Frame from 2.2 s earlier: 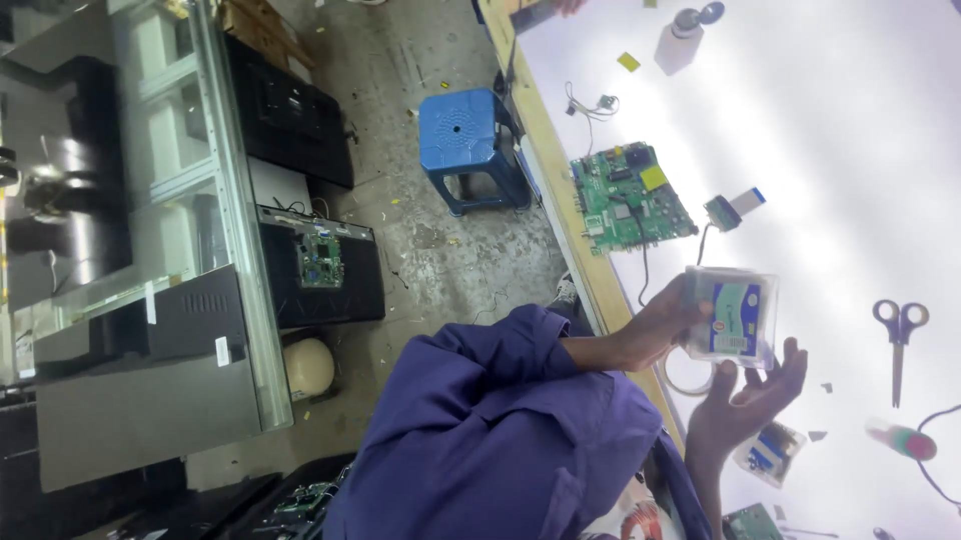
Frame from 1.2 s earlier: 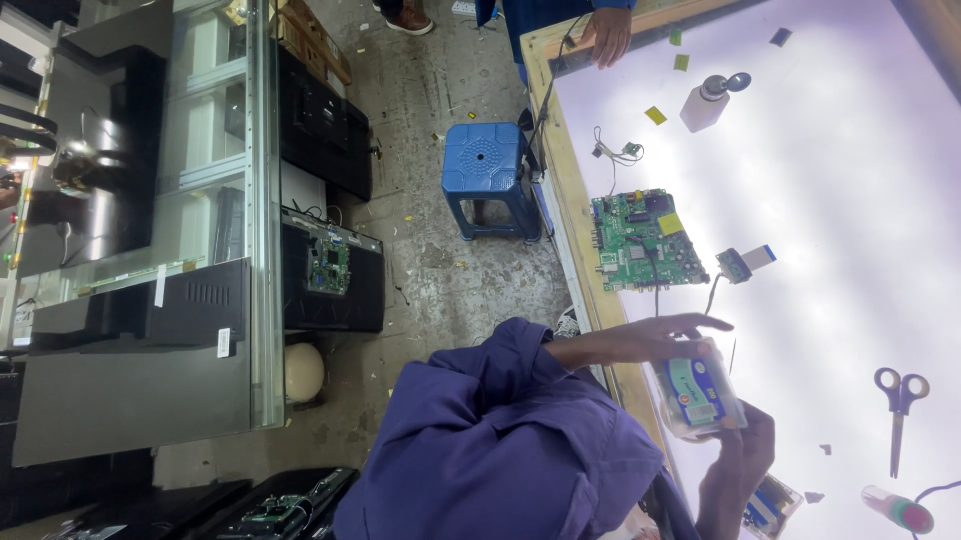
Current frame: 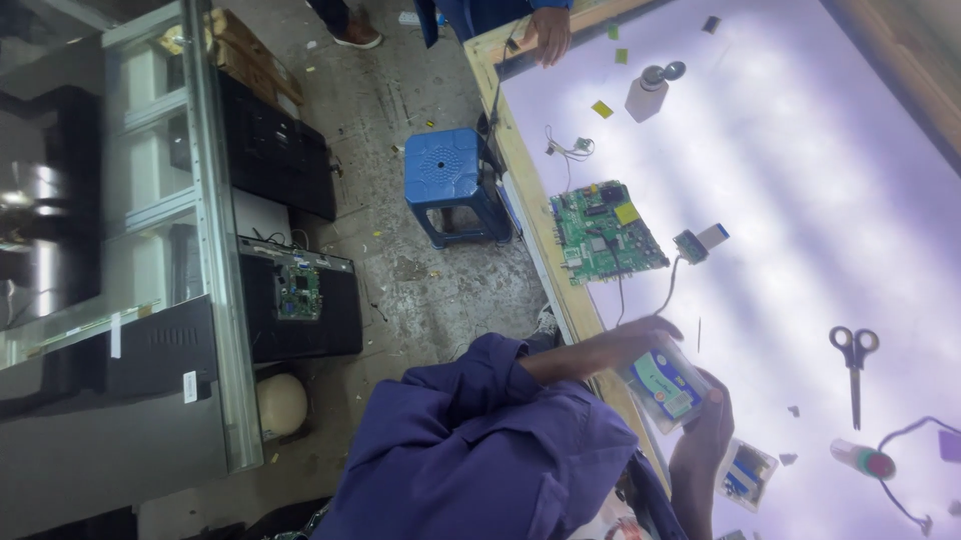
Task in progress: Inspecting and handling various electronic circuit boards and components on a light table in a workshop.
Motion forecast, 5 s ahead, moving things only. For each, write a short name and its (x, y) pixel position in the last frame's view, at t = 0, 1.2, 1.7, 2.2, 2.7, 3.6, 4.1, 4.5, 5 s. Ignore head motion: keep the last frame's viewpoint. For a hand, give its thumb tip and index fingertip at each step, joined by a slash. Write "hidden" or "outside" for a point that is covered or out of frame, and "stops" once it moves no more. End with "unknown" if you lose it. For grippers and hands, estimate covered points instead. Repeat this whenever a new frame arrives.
clear plastic box with blue-green label: (665, 384) (711, 358) (713, 361) (709, 364) (710, 365) (711, 366) (711, 357) (708, 353) (700, 347)
left hand: (672, 338)/(682, 331) (677, 315)/(717, 305) (681, 321)/(720, 308) (679, 327)/(717, 309) (680, 327)/(717, 310) (682, 330)/(721, 315) (681, 327)/(715, 308) (682, 318)/(715, 300) (671, 306)/(702, 302)
right hand: (709, 375)/(687, 354) (691, 400)/(798, 373) (833, 449)/(786, 371) (826, 457)/(777, 385) (852, 457)/(777, 384) (862, 445)/(768, 384) (791, 433)/(763, 363) (681, 388)/(714, 350) (672, 381)/(708, 348)

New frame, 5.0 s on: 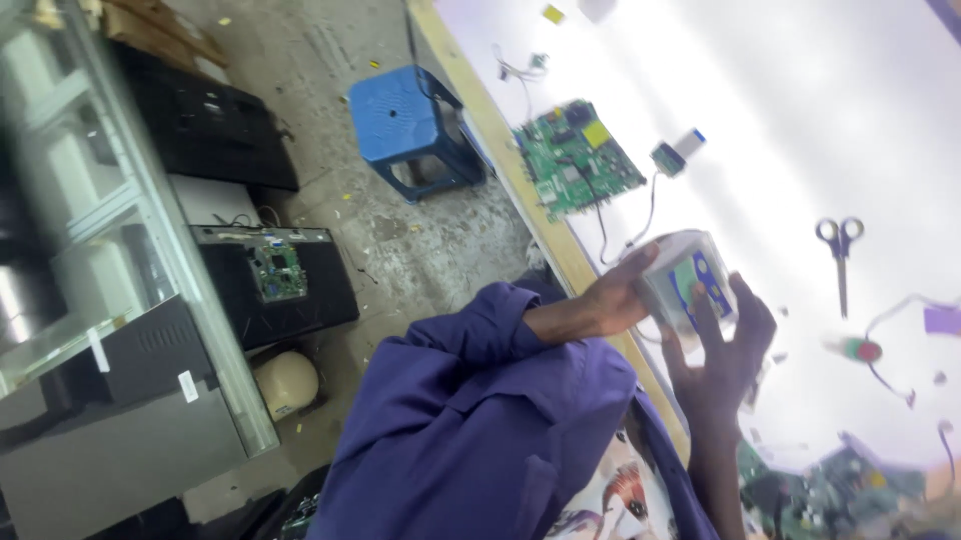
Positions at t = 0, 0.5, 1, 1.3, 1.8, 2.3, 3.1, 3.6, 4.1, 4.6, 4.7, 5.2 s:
clear plastic box with blue-green label: (688, 285) (686, 291) (682, 288) (679, 286) (682, 286) (680, 285) (679, 288) (685, 281) (677, 261) stops
left hand: (655, 244)/(687, 234) (654, 252)/(691, 229) (654, 243)/(688, 231) (651, 237)/(685, 230) (648, 244)/(685, 224) (647, 238)/(682, 225) (646, 232)/(688, 228) (676, 292)/(693, 218) (680, 291)/(685, 202) (680, 291)/(687, 201) (680, 291)/(686, 203) (660, 272)/(683, 207)
right hand: (662, 325)/(696, 287) (667, 326)/(699, 291) (671, 328)/(696, 295) (653, 333)/(687, 294) (669, 330)/(695, 290) (674, 337)/(694, 294) (669, 326)/(688, 301) (691, 326)/(714, 289) (682, 330)/(713, 275) (696, 331)/(717, 273) (689, 330)/(711, 273) (679, 321)/(701, 273)

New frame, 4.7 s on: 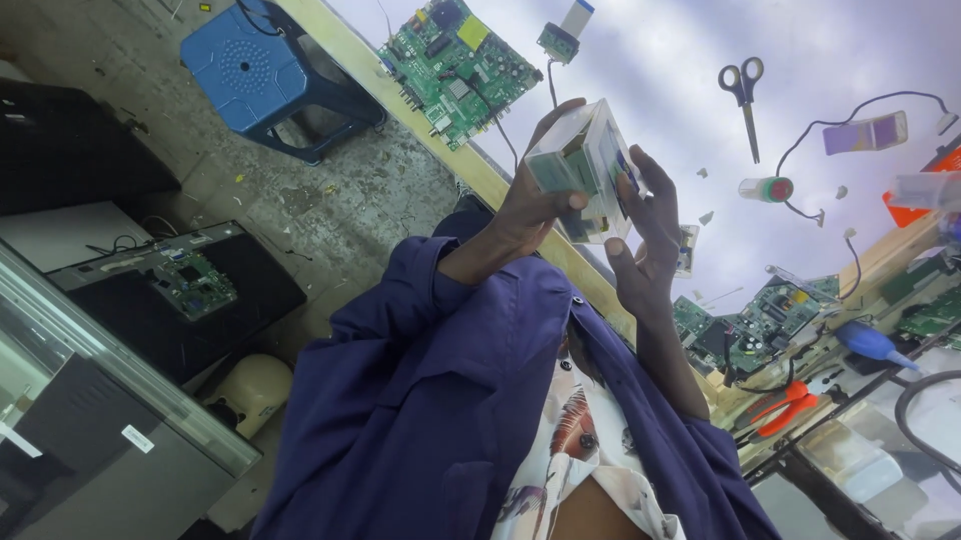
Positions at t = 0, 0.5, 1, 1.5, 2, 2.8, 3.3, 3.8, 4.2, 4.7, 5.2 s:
clear plastic box with blue-green label: (586, 171) (586, 172) (585, 170) (582, 169) (578, 169) (571, 169) (560, 170) (572, 189) (592, 187) (600, 205) (587, 206)
left hand: (593, 209)/(578, 100) (566, 194)/(576, 105) (563, 191)/(579, 106) (561, 196)/(577, 106) (554, 205)/(580, 95) (507, 183)/(585, 132) (481, 177)/(590, 104) (518, 205)/(607, 113) (562, 176)/(575, 127) (581, 194)/(593, 144) (587, 186)/(587, 143)
right hand: (611, 250)/(619, 180) (599, 242)/(610, 181) (588, 238)/(607, 183) (586, 243)/(603, 185) (565, 238)/(591, 186) (614, 221)/(635, 214) (613, 246)/(616, 223) (630, 225)/(620, 188) (639, 232)/(635, 192) (647, 212)/(627, 182) (622, 213)/(621, 198)

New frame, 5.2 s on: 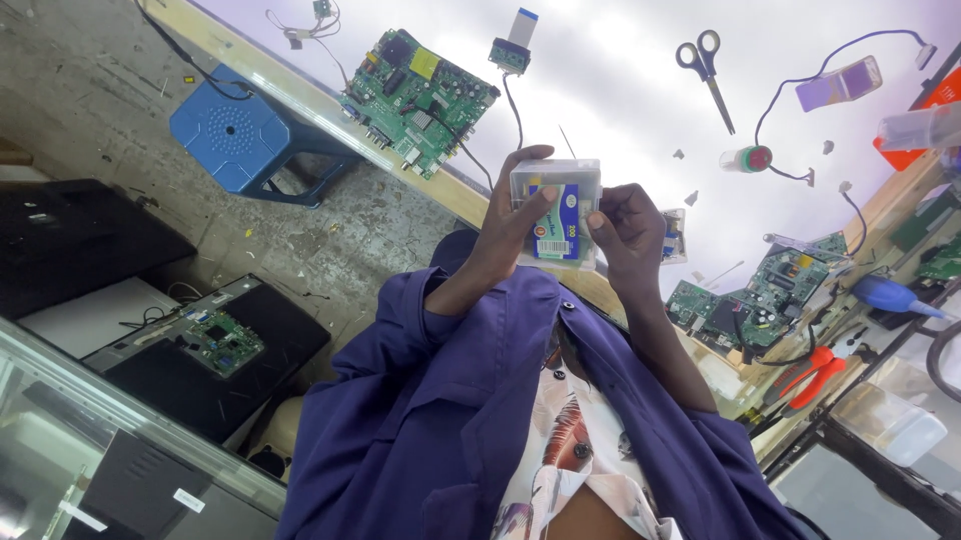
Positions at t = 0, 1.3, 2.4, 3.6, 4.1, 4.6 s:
clear plastic box with blue-green label: (556, 213) (544, 173) (549, 181) (548, 190) (556, 196) (597, 219)
left hand: (550, 195)/(546, 151) (525, 146)/(541, 148) (534, 153)/(544, 158) (535, 164)/(528, 151) (538, 179)/(532, 151) (607, 205)/(579, 158)
right hand: (589, 215)/(589, 198) (565, 235)/(565, 196) (584, 232)/(597, 171) (593, 229)/(592, 179) (598, 241)/(602, 181) (614, 234)/(600, 214)

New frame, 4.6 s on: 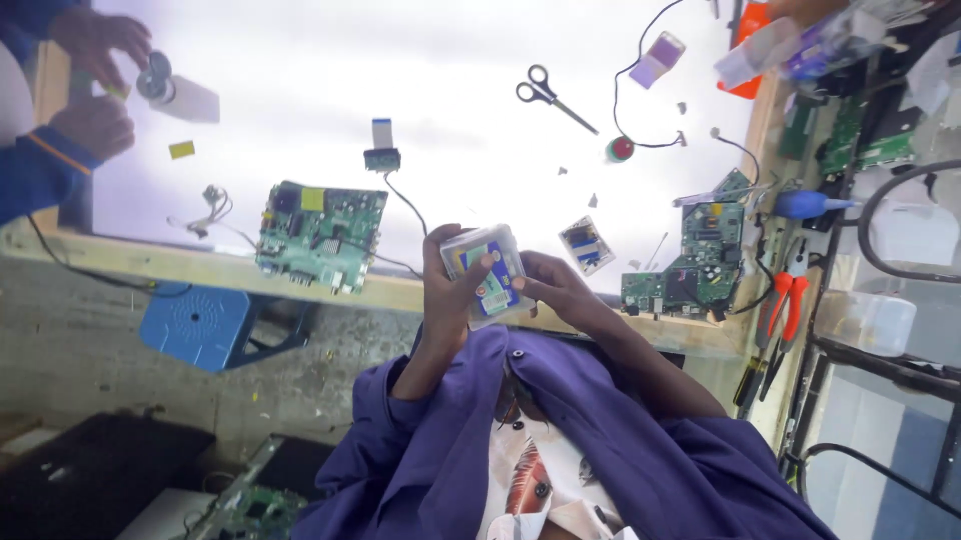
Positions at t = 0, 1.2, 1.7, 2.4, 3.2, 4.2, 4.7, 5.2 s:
clear plastic box with blue-green label: (486, 276) outside outside stops
blue-purple container of white strips: (829, 42) (829, 42) (829, 42) (829, 42) (845, 31) hidden hidden outside
left hand: (489, 261)/(454, 230) (457, 198)/(460, 190) (454, 202)/(457, 195) (472, 209)/(475, 200) (471, 233)/(477, 222) (454, 214)/(457, 205) (456, 200)/(460, 192) (441, 222)/(445, 211)
right hand: (507, 281)/(495, 267) outside outside outside (840, 33)/(854, 22) unknown

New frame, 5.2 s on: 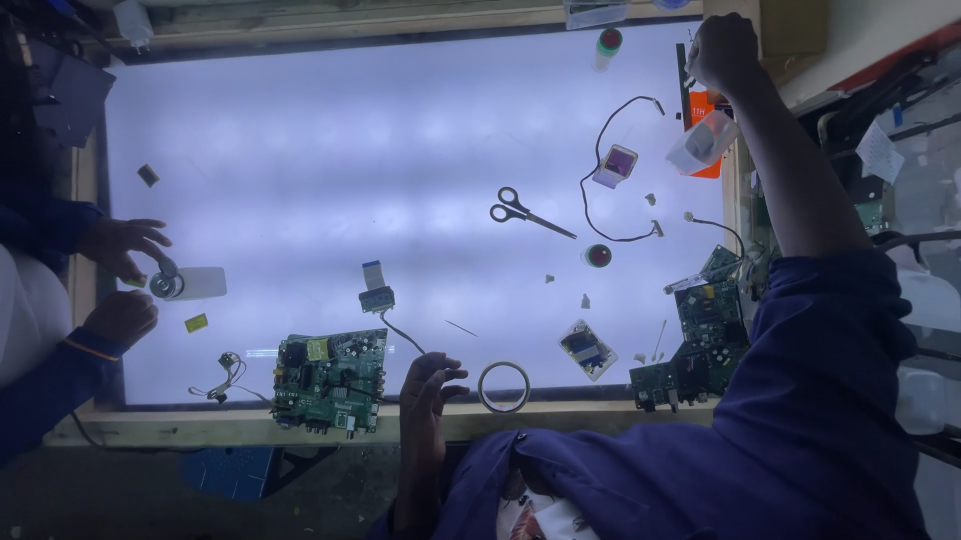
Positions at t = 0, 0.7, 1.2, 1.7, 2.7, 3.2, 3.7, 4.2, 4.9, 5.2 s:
long black cable with white connectors: (595, 168) (595, 168) (595, 168) (595, 168) (621, 171) (550, 370) (553, 428) (462, 417) (453, 387) (465, 327)
short black cable: (692, 63) outside outside hidden hidden hidden hidden hidden hidden hidden
left hand: (443, 374)/(445, 359) (393, 418)/(394, 399) (376, 409)/(379, 390) (396, 409)/(394, 394) (429, 438)/(428, 420) (509, 355)/(461, 332) (484, 482)/(485, 468) (440, 460)/(461, 445) (463, 429)/(458, 415) (466, 409)/(419, 377)
right hand: (690, 59)/(696, 60) outside outside (510, 108)/(507, 110) (633, 197)/(641, 202) (590, 416)/(599, 418) (525, 374)/(523, 384) (466, 406)/(463, 396) (471, 372)/(462, 374) (464, 383)/(451, 357)

